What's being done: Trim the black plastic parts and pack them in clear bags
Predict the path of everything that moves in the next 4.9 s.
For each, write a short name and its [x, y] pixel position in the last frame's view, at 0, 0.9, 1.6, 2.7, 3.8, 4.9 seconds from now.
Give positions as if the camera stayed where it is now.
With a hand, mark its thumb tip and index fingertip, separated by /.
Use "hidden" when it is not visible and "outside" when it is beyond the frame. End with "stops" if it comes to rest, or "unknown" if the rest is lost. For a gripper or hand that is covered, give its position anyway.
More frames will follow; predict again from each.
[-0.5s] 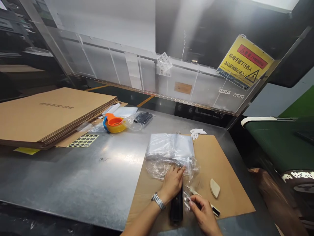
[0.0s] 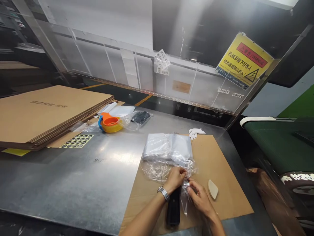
black rectangular plastic part: [174, 206] [174, 206] [174, 206] [174, 206] outside [149, 234]
small clear plastic bag: [185, 195] [178, 204] [177, 211] [168, 205] [164, 200] [151, 225]
left hand: [188, 171]/[186, 173] [156, 178]/[155, 171] [176, 198]/[173, 208] [164, 209]/[163, 204] [158, 217]/[161, 214] outside
right hand: [188, 187]/[185, 190] [184, 198]/[181, 203] [188, 194]/[184, 211] [176, 206]/[174, 207] [177, 235]/outside [159, 222]/outside

